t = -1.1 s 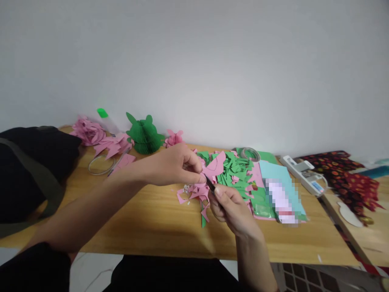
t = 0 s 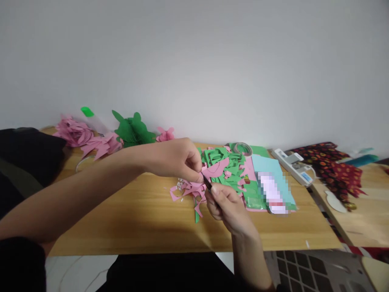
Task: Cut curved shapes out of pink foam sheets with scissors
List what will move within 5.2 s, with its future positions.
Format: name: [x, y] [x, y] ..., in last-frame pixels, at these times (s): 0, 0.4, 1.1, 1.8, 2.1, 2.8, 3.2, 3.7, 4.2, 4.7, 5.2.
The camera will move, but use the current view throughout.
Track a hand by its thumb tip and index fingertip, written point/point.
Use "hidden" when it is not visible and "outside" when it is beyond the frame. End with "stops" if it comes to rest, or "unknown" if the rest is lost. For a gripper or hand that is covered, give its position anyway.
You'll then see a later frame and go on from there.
small black scissors: [208, 184] [207, 178] [207, 188] [228, 184] [229, 184] [227, 189] [224, 184] [215, 186] [216, 183] stops
curved pink foam cutout: [211, 172] [210, 166] [199, 183] [210, 181] [210, 181] [208, 191] [214, 164] [214, 168] stops
left hand: [201, 181]/[187, 183] [201, 174]/[190, 175] [198, 185]/[195, 186] [201, 179]/[203, 181] [198, 176]/[202, 172] [200, 185]/[198, 192] [206, 167]/[203, 171] [208, 175]/[202, 181] [206, 177]/[201, 183] [207, 175]/[201, 182] [207, 174]/[202, 179]
right hand: [212, 186]/[216, 204] [212, 178]/[215, 197] [211, 185]/[213, 205] [216, 189]/[219, 195] [217, 189]/[222, 196] [215, 198]/[222, 203] [228, 184]/[216, 193] [221, 179]/[211, 196] [222, 177]/[213, 195] [222, 177]/[213, 196] [222, 179]/[217, 199]

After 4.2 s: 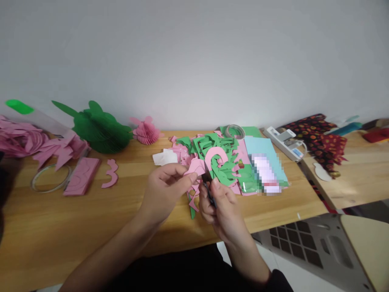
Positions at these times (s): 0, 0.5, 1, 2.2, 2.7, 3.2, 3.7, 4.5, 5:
curved pink foam cutout: [204, 163] [204, 163] [203, 166] [198, 171] [197, 172] [196, 170] [198, 170] [194, 172] [191, 177]
left hand: [195, 176]/[190, 185] [196, 175]/[190, 184] [195, 174]/[190, 181] [190, 170]/[189, 172] [198, 171]/[194, 176] [197, 169]/[194, 172] [198, 169]/[195, 172] [196, 171]/[193, 175] [191, 175]/[189, 184]
right hand: [215, 177]/[205, 197] [214, 177]/[206, 198] [214, 180]/[211, 202] [211, 184]/[211, 207] [213, 181]/[209, 203] [213, 182]/[209, 204] [213, 180]/[209, 203] [211, 183]/[209, 204] [206, 185]/[206, 207]

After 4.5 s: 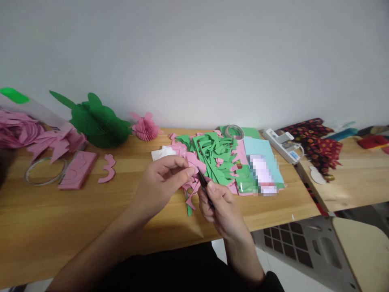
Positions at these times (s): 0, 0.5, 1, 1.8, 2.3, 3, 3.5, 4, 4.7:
small black scissors: [203, 180] [199, 183] [197, 183] [199, 187] [201, 189] [200, 190] [196, 188] [202, 178] [181, 174]
curved pink foam cutout: [193, 170] [190, 174] [187, 176] [190, 184] [191, 188] [190, 189] [188, 196] [190, 177] [171, 174]
left hand: [195, 169]/[192, 173] [190, 173]/[187, 181] [189, 175]/[183, 184] [193, 183]/[187, 192] [195, 187]/[190, 195] [193, 189]/[190, 195] [190, 186]/[186, 189] [190, 174]/[188, 178] [166, 176]/[169, 174]
right hand: [210, 181]/[207, 202] [204, 183]/[204, 205] [200, 183]/[202, 205] [204, 187]/[208, 209] [205, 189]/[207, 210] [203, 190]/[209, 211] [199, 185]/[205, 205] [189, 184]/[199, 191] [166, 184]/[175, 189]

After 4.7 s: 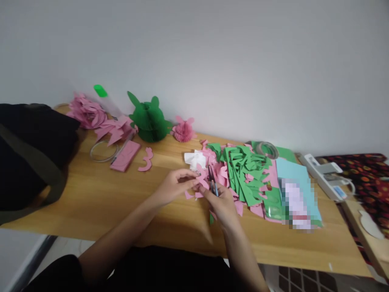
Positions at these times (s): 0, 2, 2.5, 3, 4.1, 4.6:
small black scissors: [213, 182] [167, 166] [181, 173] [218, 173] [233, 181] [232, 178]
curved pink foam cutout: [202, 178] [146, 160] stops
pink foam rectangle with drawn curves: [126, 155] [128, 150] [127, 152] [205, 171] [215, 159] [210, 157]
left hand: [199, 180]/[200, 178] [134, 153]/[126, 156] [132, 155]/[127, 156] [204, 171]/[200, 166] [228, 166]/[222, 170] [224, 164]/[221, 169]
right hand: [198, 187]/[204, 195] [159, 169]/[155, 170] [171, 174]/[170, 178] [205, 176]/[206, 183] [244, 177]/[222, 191] [246, 173]/[221, 189]

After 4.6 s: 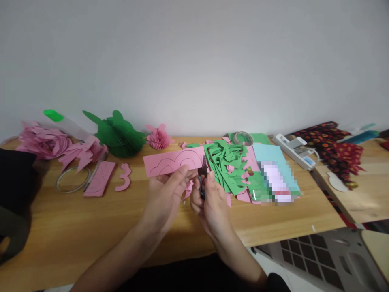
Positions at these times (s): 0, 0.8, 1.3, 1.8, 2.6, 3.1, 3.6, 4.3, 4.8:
small black scissors: [202, 176] [199, 175] [197, 174] [198, 176] [209, 183] [208, 180] [203, 176] [196, 176] [195, 174]
pink foam rectangle with drawn curves: [174, 162] [169, 161] [167, 160] [167, 160] [178, 170] [177, 164] [171, 160] [162, 156] [162, 154]
left hand: [192, 165]/[190, 170] [187, 164]/[182, 169] [186, 164]/[182, 171] [186, 163]/[179, 177] [196, 169]/[195, 172] [193, 165]/[190, 179] unknown
right hand: [212, 169]/[197, 189] [206, 167]/[194, 190] [204, 168]/[193, 190] [203, 170]/[194, 192] [215, 178]/[204, 199] [213, 176]/[203, 197] [208, 173]/[197, 195] [201, 170]/[193, 194] [198, 169]/[193, 194]

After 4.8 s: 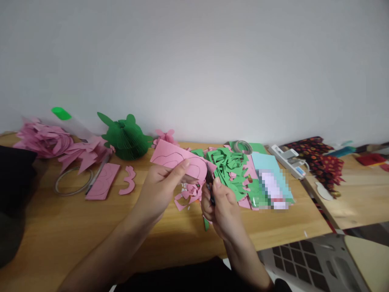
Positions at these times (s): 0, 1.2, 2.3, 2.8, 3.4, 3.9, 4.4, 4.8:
pink foam rectangle with drawn curves: [180, 161] [184, 165] [187, 159] [190, 164] [194, 161] [199, 167] stops
left hand: [191, 163]/[195, 179] [200, 175]/[203, 179] [196, 169]/[191, 183] [198, 174]/[199, 179] [197, 172]/[195, 181] [197, 179]/[195, 188] stops
right hand: [215, 176]/[207, 200] [217, 179]/[209, 201] [214, 180]/[209, 202] [215, 181]/[210, 203] [213, 182]/[209, 204] stops

